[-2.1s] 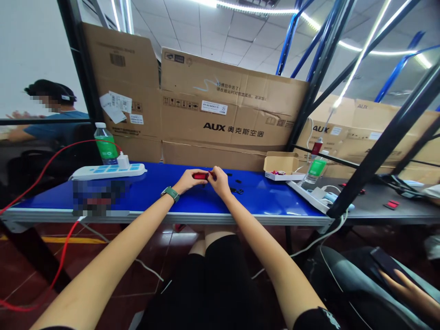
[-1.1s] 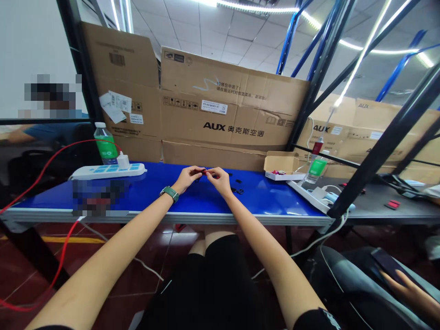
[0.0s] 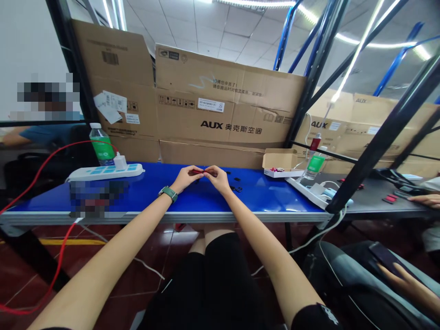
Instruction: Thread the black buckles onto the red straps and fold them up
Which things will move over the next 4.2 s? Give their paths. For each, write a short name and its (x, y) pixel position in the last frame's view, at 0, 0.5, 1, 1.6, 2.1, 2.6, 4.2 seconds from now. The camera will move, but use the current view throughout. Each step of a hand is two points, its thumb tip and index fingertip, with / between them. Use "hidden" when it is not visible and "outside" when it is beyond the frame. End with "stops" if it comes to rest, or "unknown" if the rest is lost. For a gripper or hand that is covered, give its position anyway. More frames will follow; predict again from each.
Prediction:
red strap with black buckle: (201, 171) (202, 174) (199, 174) (201, 176) (205, 177) (211, 175) (211, 175)
red strap: hidden hidden hidden hidden (193, 174) (197, 191) (211, 188)
left hand: (204, 175)/(203, 172) (202, 173)/(202, 174) (198, 171)/(197, 172) (198, 172)/(195, 172) (189, 182)/(192, 181) (198, 182)/(199, 183) (204, 185)/(205, 185)
right hand: (204, 174)/(206, 172) (204, 175)/(205, 171) (203, 178)/(202, 171) (204, 180)/(205, 177) (210, 182)/(206, 178) (222, 182)/(223, 175) (230, 181)/(232, 179)

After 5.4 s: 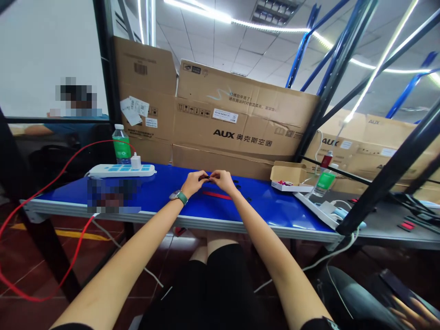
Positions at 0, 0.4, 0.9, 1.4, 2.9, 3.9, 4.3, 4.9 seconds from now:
red strap: (217, 194) (232, 197) (230, 196) (231, 199) (213, 185) (205, 191) stops
black buckle: (208, 178) (197, 176) (202, 179) (204, 180) (209, 180) stops
left hand: (208, 179)/(209, 178) (199, 177)/(201, 177) (205, 182)/(206, 180) (211, 182)/(208, 182) stops
right hand: (211, 177)/(209, 178) (208, 190)/(208, 191) (208, 183)/(207, 186) (212, 184)/(209, 186) (212, 178)/(211, 179) (212, 183)/(211, 182) (213, 182)/(212, 181) (213, 184)/(214, 179)

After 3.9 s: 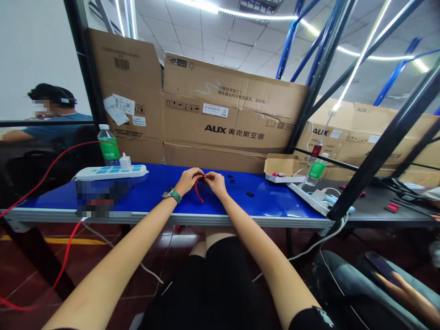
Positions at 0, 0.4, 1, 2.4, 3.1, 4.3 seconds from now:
red strap: (197, 187) (198, 188) (198, 188) (207, 188) (200, 177) (211, 187)
black buckle: (201, 177) (201, 177) (202, 176) (199, 176) (192, 174) (198, 185)
left hand: (201, 176)/(204, 176) (203, 176)/(204, 177) (202, 176)/(203, 177) (202, 177)/(203, 177) (193, 175)/(195, 174) (202, 187)/(205, 180)
right hand: (205, 179)/(204, 178) (206, 178)/(205, 177) (206, 180)/(206, 175) (204, 174)/(207, 174) (203, 182)/(207, 177) (229, 182)/(227, 178)

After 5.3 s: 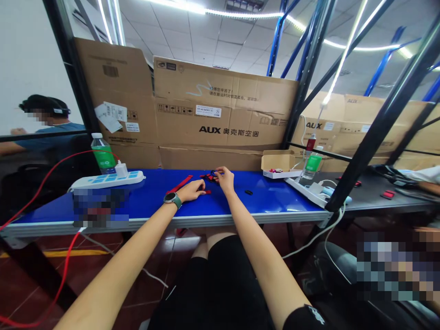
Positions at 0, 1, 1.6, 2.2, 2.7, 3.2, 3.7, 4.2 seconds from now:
red strap: (207, 192) (202, 179) (201, 181) (202, 183) (205, 184) (206, 184) (202, 179) (199, 181)
left hand: (206, 193)/(205, 190) (199, 181)/(201, 182) (198, 180)/(199, 183) (203, 188)/(205, 181) (204, 191)/(202, 183) (203, 190)/(204, 187) (199, 178)/(199, 177) (201, 178)/(201, 176)
right hand: (216, 173)/(216, 170) (206, 181)/(206, 180) (202, 181)/(204, 182) (201, 188)/(203, 183) (211, 180)/(210, 176) (211, 178)/(210, 177) (204, 180)/(201, 179) (204, 179)/(202, 180)

